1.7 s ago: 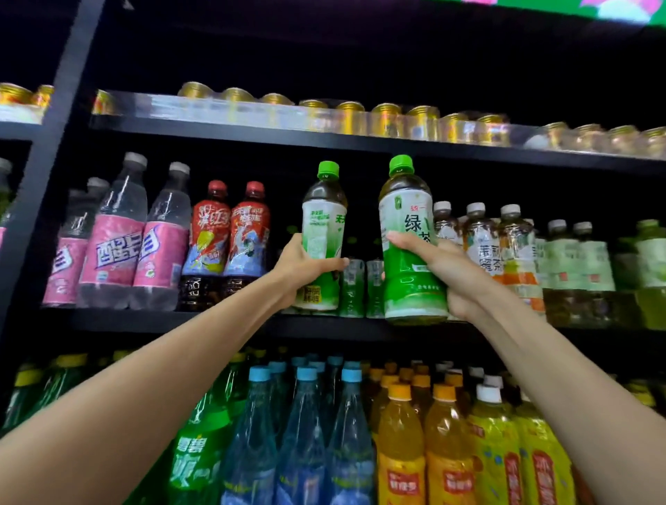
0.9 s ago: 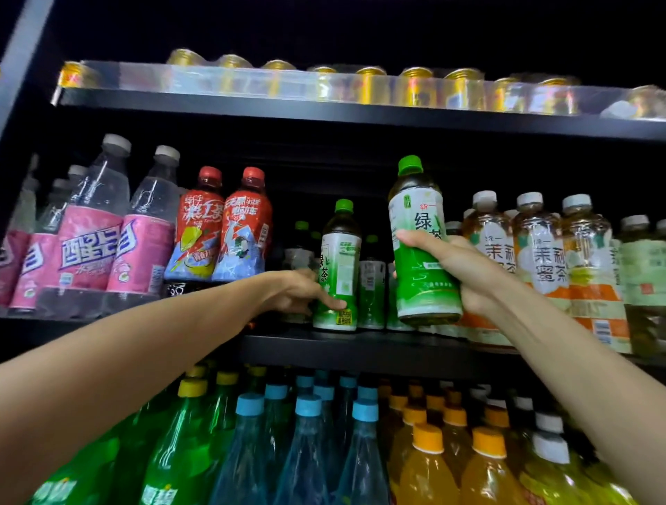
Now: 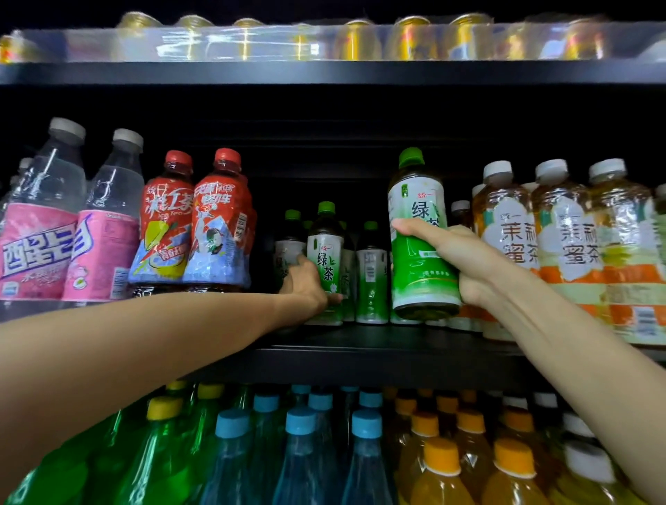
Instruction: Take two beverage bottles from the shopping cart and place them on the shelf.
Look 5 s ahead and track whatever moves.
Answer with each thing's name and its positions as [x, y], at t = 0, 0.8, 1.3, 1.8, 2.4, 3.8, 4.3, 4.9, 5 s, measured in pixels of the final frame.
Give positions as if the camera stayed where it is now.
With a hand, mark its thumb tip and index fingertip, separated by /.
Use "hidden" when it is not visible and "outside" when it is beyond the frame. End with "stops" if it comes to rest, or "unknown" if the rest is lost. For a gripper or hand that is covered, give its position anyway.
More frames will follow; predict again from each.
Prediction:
green tea bottle: [420, 234] [419, 240] [390, 250] [385, 251] [358, 263] [381, 327] [381, 327] hidden hidden
left hand: [342, 295]/[306, 266] [341, 275]/[313, 261] [314, 383]/[352, 331] [310, 385]/[352, 342] [308, 381]/[352, 340] [295, 396]/[322, 343] unknown
right hand: [386, 228]/[395, 236] [384, 236]/[391, 244] [361, 258]/[366, 251] [380, 293]/[417, 278] [359, 298]/[372, 281] [346, 253]/[345, 253] unknown

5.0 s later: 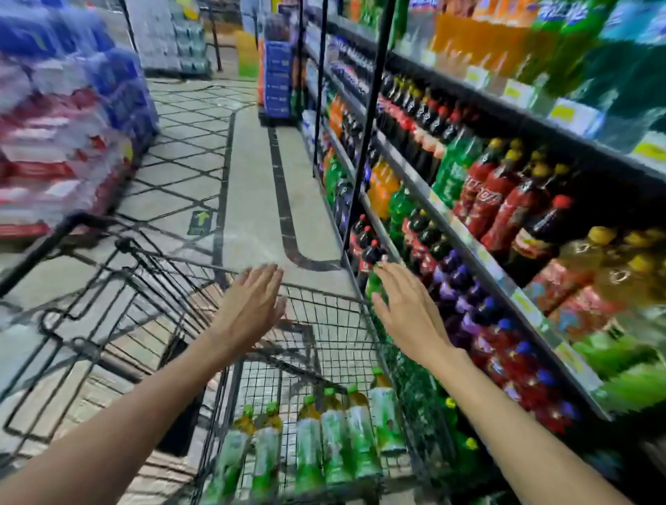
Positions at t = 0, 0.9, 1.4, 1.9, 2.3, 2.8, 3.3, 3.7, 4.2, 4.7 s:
green tea bottle: [231, 456] [231, 456] [234, 450] [220, 442] [225, 420] [261, 302] [414, 168] outside hidden hidden
green tea bottle: [266, 453] [266, 453] [265, 450] [266, 451] [275, 422] [317, 304] [540, 165] hidden hidden hidden
left hand: [285, 292]/[272, 273] [234, 458]/[220, 453] [247, 477]/[221, 460] [234, 449]/[231, 457] [241, 431]/[238, 436] [265, 323]/[282, 326] [426, 206]/[438, 204] unknown
right hand: [375, 294]/[378, 277] [283, 431]/[294, 422] [252, 458]/[275, 455] [247, 463]/[278, 451] [267, 435]/[273, 431] [305, 317]/[312, 313] [498, 207]/[496, 186] unknown

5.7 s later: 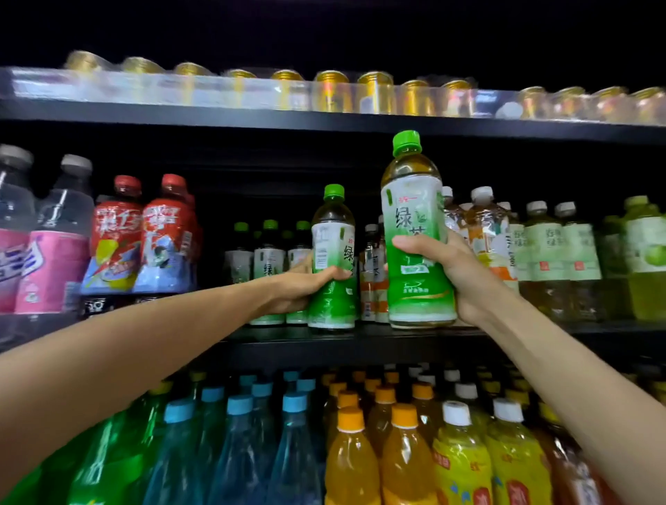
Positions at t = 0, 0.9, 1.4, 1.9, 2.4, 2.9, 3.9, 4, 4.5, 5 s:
green tea bottle: [333, 258] [341, 269] [339, 273] [340, 273] [338, 270] stops
green tea bottle: [416, 231] [419, 239] [417, 242] [413, 245] [324, 236] [242, 262] [224, 267] [224, 268] [222, 271] [214, 272]
left hand: [356, 279]/[343, 259] [353, 290]/[330, 274] [340, 289]/[325, 282] [333, 276]/[327, 272] [247, 337]/[261, 304] [212, 377]/[239, 329] [206, 379]/[237, 327] [207, 381]/[237, 328] [205, 380]/[236, 328] [198, 383]/[229, 331]
right hand: [392, 248]/[388, 227] [399, 251]/[392, 233] [398, 256]/[390, 238] [390, 261]/[389, 241] [301, 247]/[313, 230] [209, 268]/[234, 256] [216, 307]/[240, 296] [218, 307]/[242, 295] [215, 311]/[241, 303] [235, 282]/[243, 281]

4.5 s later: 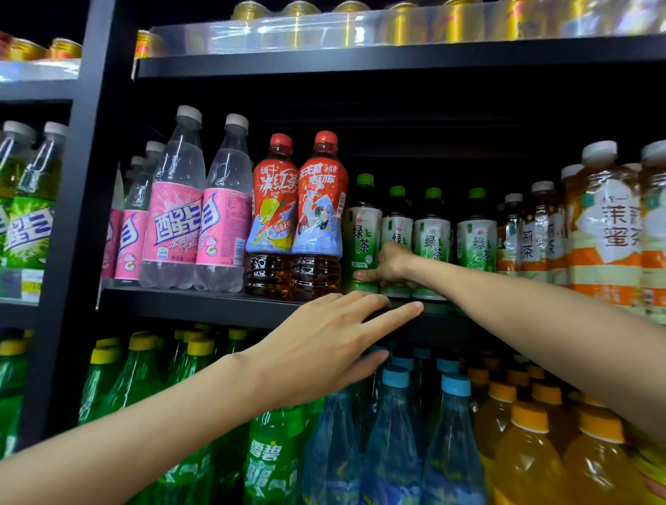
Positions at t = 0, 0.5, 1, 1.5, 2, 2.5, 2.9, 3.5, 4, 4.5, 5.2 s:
left hand: [387, 348]/[413, 297] [381, 351]/[404, 300] [190, 461]/[198, 385] unknown
right hand: [350, 277]/[376, 272] [385, 249]/[388, 249] [309, 440]/[298, 379] unknown

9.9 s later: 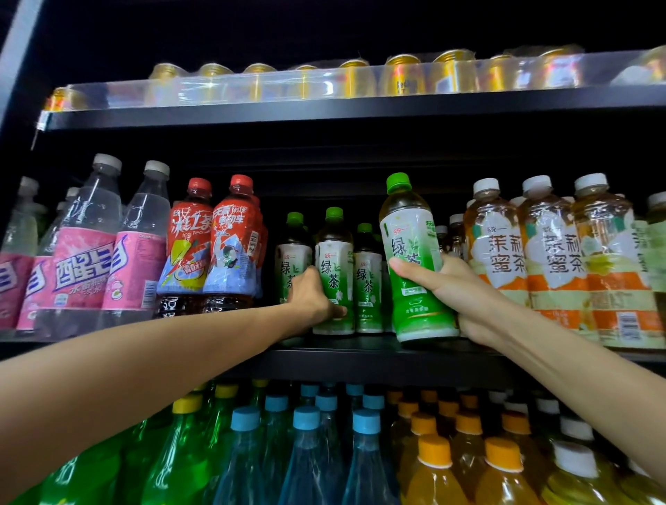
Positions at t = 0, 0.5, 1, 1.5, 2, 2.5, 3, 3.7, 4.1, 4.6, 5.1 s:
green tea bottle: [414, 258] [394, 263] [376, 270] [366, 274] [364, 275] [372, 301] hidden hidden hidden hidden hidden
left hand: [348, 310]/[321, 283] [338, 283]/[321, 275] [312, 365]/[340, 308] [299, 386]/[333, 335] [296, 393]/[327, 336] [240, 440]/[257, 372] unknown
right hand: [388, 263]/[386, 259] [365, 273]/[376, 259] [362, 305]/[397, 298] [363, 309]/[391, 308] [372, 295]/[394, 300] [288, 410]/[276, 370] outside unknown

